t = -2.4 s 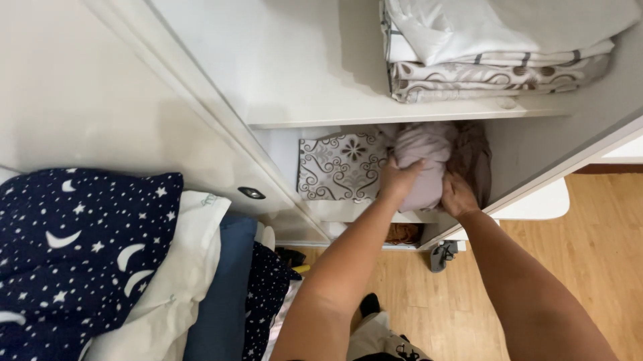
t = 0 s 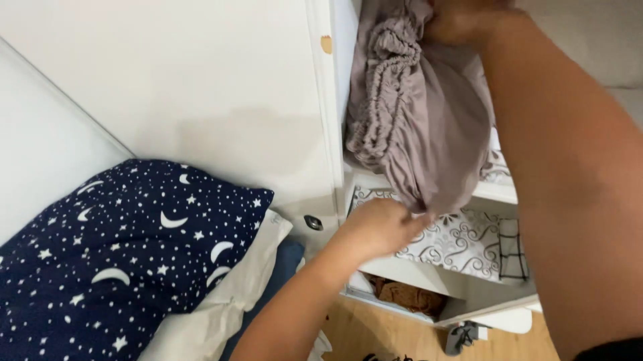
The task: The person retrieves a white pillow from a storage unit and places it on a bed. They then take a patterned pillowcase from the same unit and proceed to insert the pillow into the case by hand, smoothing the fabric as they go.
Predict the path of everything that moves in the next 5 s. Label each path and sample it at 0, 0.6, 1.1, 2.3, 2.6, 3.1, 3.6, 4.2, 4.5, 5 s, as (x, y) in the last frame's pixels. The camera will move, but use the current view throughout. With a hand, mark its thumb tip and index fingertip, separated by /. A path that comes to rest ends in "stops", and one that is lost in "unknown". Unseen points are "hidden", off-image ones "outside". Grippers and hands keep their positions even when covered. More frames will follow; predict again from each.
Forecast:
mauve fitted sheet bundle: (422, 110) (429, 104) (419, 93) (381, 104) (381, 104) hidden hidden hidden hidden hidden
swirl-patterned pillowcase: (442, 241) (442, 241) (442, 241) (403, 207) (387, 245) outside hidden hidden hidden hidden
left hand: (435, 208)/(413, 216) (458, 139)/(423, 86) (457, 124)/(428, 86) (395, 216)/(394, 198) (359, 215)/(356, 195) outside unknown

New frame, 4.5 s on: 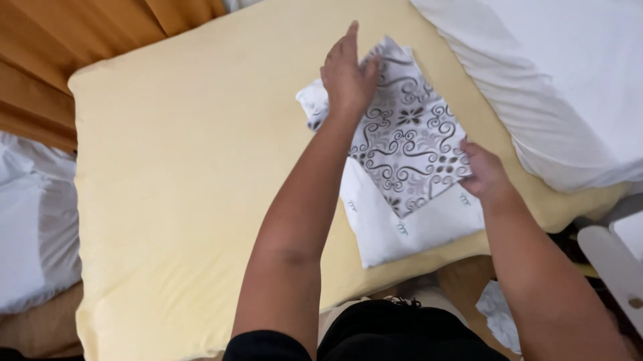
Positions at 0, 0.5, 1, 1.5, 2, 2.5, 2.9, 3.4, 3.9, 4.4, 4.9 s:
swirl-patterned pillowcase: (402, 135) (385, 161) (393, 159) (419, 184) (419, 214) (411, 212) (410, 203) (399, 6) (399, 121) (413, 162) (409, 171)
white pillow with small green logos: (402, 180) (382, 147) (391, 152) (414, 186) (409, 198) stops
left hand: (376, 60)/(354, 28) (365, 182)/(321, 189) (371, 191)/(347, 203) (393, 220)/(363, 229) (400, 249)/(355, 247) (373, 177)/(363, 160) (376, 155)/(371, 152) outside (466, 171)/(463, 167) (425, 155)/(422, 151) (420, 129)/(417, 122)
right hand: (456, 146)/(449, 144) (421, 175)/(453, 160) (427, 174)/(426, 173) (457, 197)/(456, 193) (451, 235)/(478, 218) (402, 168)/(398, 150) (408, 154)/(405, 149) outside (462, 133)/(446, 131) (449, 150)/(443, 146) (425, 106)/(422, 100)

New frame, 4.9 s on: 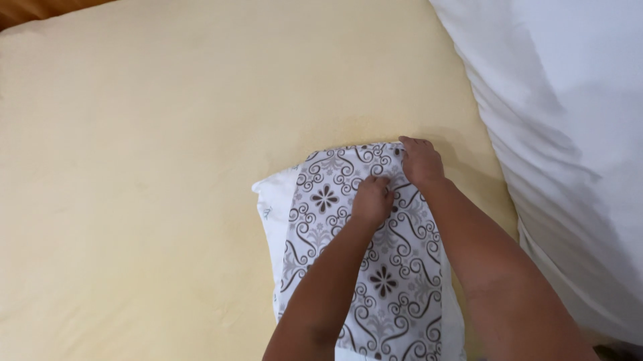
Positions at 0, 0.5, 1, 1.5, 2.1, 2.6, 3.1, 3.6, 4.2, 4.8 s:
swirl-patterned pillowcase: (372, 246) (351, 223) (346, 224) (367, 174) (475, 147) (443, 141) (398, 155) (367, 173) outside (322, 88)
left hand: (391, 194)/(389, 181) (393, 198)/(388, 188) (390, 186)/(378, 162) (368, 120)/(363, 102) (388, 164)/(379, 131) (360, 210)/(362, 209) (358, 176)/(362, 169) (297, 210)/(299, 207) outside (255, 171)/(246, 165)
right hand: (405, 155)/(402, 143) (402, 151)/(404, 148) (389, 162)/(386, 155) (441, 114)/(431, 94) outside outside (398, 208)/(400, 184) (448, 175)/(438, 186) outside (414, 148)/(406, 135)

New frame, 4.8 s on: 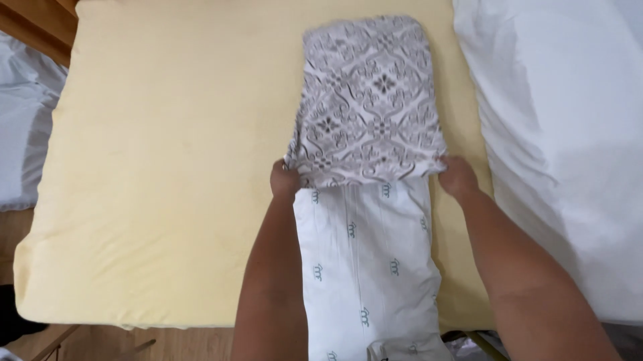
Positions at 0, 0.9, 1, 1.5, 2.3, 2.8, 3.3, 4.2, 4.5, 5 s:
swirl-patterned pillowcase: (367, 105) (386, 124) (386, 124) (381, 126) (497, 118) (387, 159) (379, 155) (385, 137) (384, 146) (372, 126)
left hand: (293, 168)/(285, 162) (364, 211)/(362, 211) (362, 206)/(362, 206) (361, 205)/(357, 193) (369, 171)/(354, 144) (338, 169)/(346, 168) (326, 158)/(332, 160) (325, 153)/(321, 140) (292, 122)/(305, 117) (262, 105)/(272, 100)
right hand: (441, 172)/(435, 160) (414, 221)/(413, 217) (413, 212)/(414, 210) (412, 201)/(409, 180) (443, 66)/(471, 35) (394, 149)/(400, 136) (399, 181)/(404, 178) (483, 119)/(475, 107) (474, 149)/(474, 126) (481, 123)/(471, 107)

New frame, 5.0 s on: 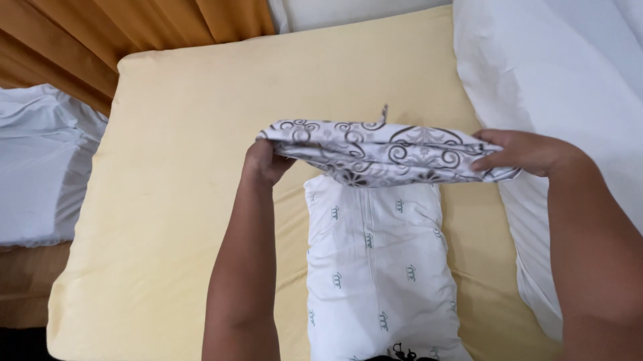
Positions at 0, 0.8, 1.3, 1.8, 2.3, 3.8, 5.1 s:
swirl-patterned pillowcase: (382, 153) (400, 130) (401, 147) (383, 168) (386, 168) (373, 144) (371, 223)
left hand: (282, 135)/(291, 131) (306, 136)/(307, 129) (316, 156)/(316, 146) (299, 146)/(306, 148) (295, 157)/(301, 155) (268, 133)/(237, 120) (327, 227)/(319, 215)
right hand: (480, 150)/(470, 136) (493, 96)/(484, 91) (479, 123)/(472, 123) (458, 170)/(454, 160) (460, 162)/(450, 153) (475, 126)/(481, 105) (433, 229)/(435, 215)

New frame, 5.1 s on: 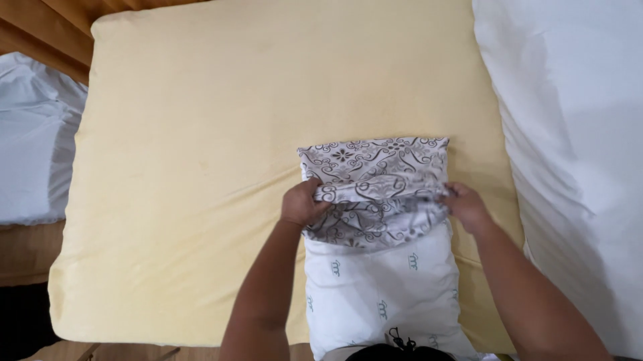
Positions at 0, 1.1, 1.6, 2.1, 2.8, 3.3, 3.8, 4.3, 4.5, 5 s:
swirl-patterned pillowcase: (374, 193) (393, 187) (386, 164) (375, 210) (375, 219) (375, 216) (381, 206) (378, 230) stops
left hand: (328, 199)/(320, 186) (280, 161)/(308, 161) (284, 185)/(286, 168) (357, 251)/(345, 213) (345, 236)/(341, 222) (314, 241)/(309, 246) (299, 207)/(313, 201) (303, 241)/(297, 252) (319, 234)/(315, 236) (354, 239)/(347, 224)
right hand: (438, 198)/(440, 182) (484, 183)/(459, 180) (488, 161)/(484, 145) (422, 240)/(433, 209) (410, 233)/(405, 208) (436, 227)/(448, 218) (465, 200)/(448, 194) (456, 237)/(452, 238) (449, 230)/(454, 221) (404, 222)/(407, 208)

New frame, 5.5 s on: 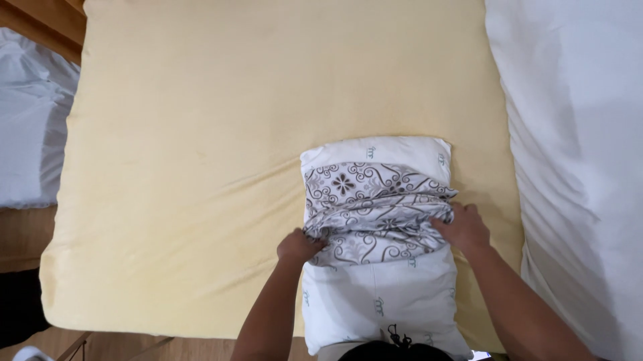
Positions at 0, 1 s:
swirl-patterned pillowcase: (378, 214) (380, 233)
left hand: (327, 243)/(303, 237) (311, 247)/(306, 235)
right hand: (436, 220)/(451, 206) (463, 224)/(459, 225)

